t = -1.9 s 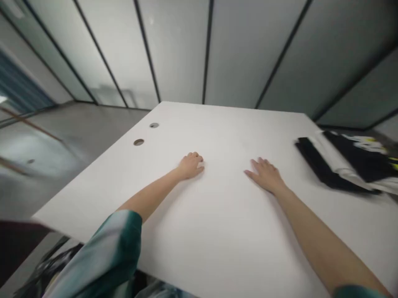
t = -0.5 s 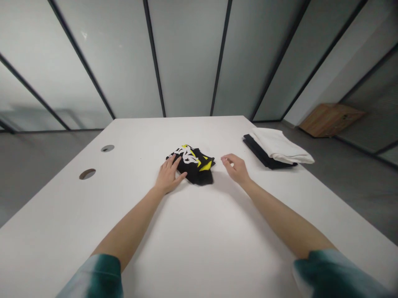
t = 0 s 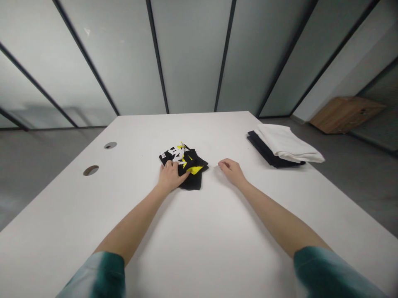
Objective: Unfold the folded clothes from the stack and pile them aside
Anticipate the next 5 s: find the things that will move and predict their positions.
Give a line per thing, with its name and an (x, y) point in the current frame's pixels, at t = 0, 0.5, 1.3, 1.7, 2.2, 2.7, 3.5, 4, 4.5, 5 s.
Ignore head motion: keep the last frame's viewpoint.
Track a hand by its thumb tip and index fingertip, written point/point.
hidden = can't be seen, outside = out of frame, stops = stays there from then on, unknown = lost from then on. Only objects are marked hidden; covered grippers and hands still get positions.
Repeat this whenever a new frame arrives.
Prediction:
black T-shirt with yellow and white print: (185, 165) (195, 173) (192, 170) (190, 168) (194, 167) (197, 165) (135, 170) (111, 177) (94, 181) (87, 193)
left hand: (188, 171)/(179, 167) (183, 168)/(186, 164) (178, 168)/(175, 165) (187, 181)/(184, 161) (170, 160)/(173, 163) (150, 141)/(154, 145) (105, 144)/(111, 140) unknown
right hand: (219, 163)/(218, 166) (206, 182)/(203, 170) (224, 162)/(222, 161) (212, 172)/(210, 171) (234, 152)/(229, 159) (239, 138)/(241, 148) (244, 158)/(241, 163) (237, 161)/(235, 167) (234, 164)/(234, 170) (250, 156)/(247, 153)

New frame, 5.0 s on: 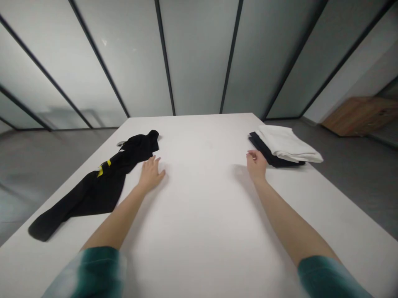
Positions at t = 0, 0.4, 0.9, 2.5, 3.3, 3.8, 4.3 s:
white T-shirt: (288, 143) (287, 143) (206, 157) (199, 165) (194, 170) (187, 168) (196, 171)
left hand: (161, 170)/(158, 159) (178, 171)/(175, 164) (183, 172)/(177, 158) (143, 159)/(141, 156) (168, 159)/(171, 163) (162, 157)/(162, 156) (182, 178)/(187, 166)
right hand: (249, 155)/(247, 153) (275, 149)/(279, 144) (234, 145)/(230, 139) unknown

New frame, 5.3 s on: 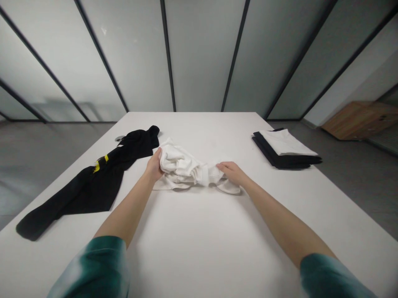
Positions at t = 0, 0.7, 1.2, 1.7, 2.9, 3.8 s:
white T-shirt: (190, 170) (201, 175) (202, 184) (202, 166) (102, 149) (117, 171)
left hand: (162, 146)/(169, 148) (169, 162)/(174, 162) (174, 171)/(176, 158) (183, 130)/(179, 134) (118, 110)/(122, 122) (177, 168)/(178, 161)
right hand: (217, 163)/(219, 170) (225, 166)/(225, 167) (223, 168)/(221, 170) (231, 128)/(223, 134) (240, 164)/(237, 168) (237, 166)/(235, 170)

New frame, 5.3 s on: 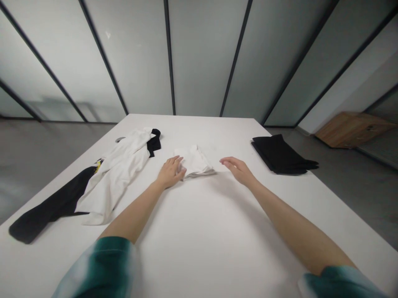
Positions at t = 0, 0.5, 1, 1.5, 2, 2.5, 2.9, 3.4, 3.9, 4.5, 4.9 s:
smaller white T-shirt: (195, 161) (190, 164) (196, 170) (198, 166) (196, 163) (198, 167) (204, 161) (164, 160) (116, 159) (118, 180) (112, 163)
left hand: (184, 171)/(184, 160) (184, 169)/(185, 167) (188, 174)/(193, 167) (157, 156)/(154, 152) (190, 182)/(191, 171) (182, 165)/(187, 168) (193, 143)/(193, 151) unknown
right hand: (223, 163)/(219, 164) (221, 170)/(218, 173) (204, 186)/(203, 178) (240, 159)/(237, 154) (218, 176)/(215, 168) (221, 168)/(220, 174) (219, 138)/(214, 148) (249, 161)/(245, 166) (242, 168)/(239, 171) (240, 169)/(237, 172) (239, 169)/(237, 172)

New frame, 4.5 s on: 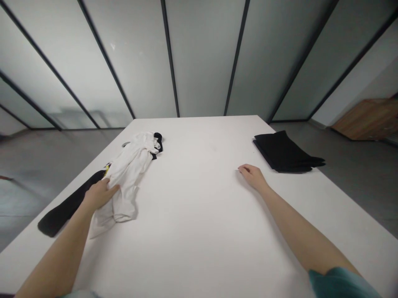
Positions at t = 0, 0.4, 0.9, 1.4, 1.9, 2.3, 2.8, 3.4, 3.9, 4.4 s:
smaller white T-shirt: (124, 181) (119, 166) (113, 179) stops
plain black T-shirt: (285, 151) (285, 151) (285, 151) (285, 151) (283, 138) (212, 155) (207, 159) (202, 164) (198, 156) (199, 161)
left hand: (121, 184)/(112, 182) (100, 162)/(90, 153) (182, 176)/(180, 165) (186, 173)/(184, 166) (186, 173)/(185, 166) (188, 173)/(184, 161) (197, 180)/(197, 163) (194, 169)/(197, 164) (157, 156)/(151, 153) (189, 176)/(188, 169)
right hand: (240, 168)/(238, 171) (240, 168)/(238, 171) (240, 168)/(237, 171) (259, 162)/(257, 157) (295, 139)/(297, 137) (244, 143)/(243, 136) (208, 177)/(204, 171) (201, 183)/(202, 169) (253, 155)/(248, 153) (225, 162)/(229, 156)

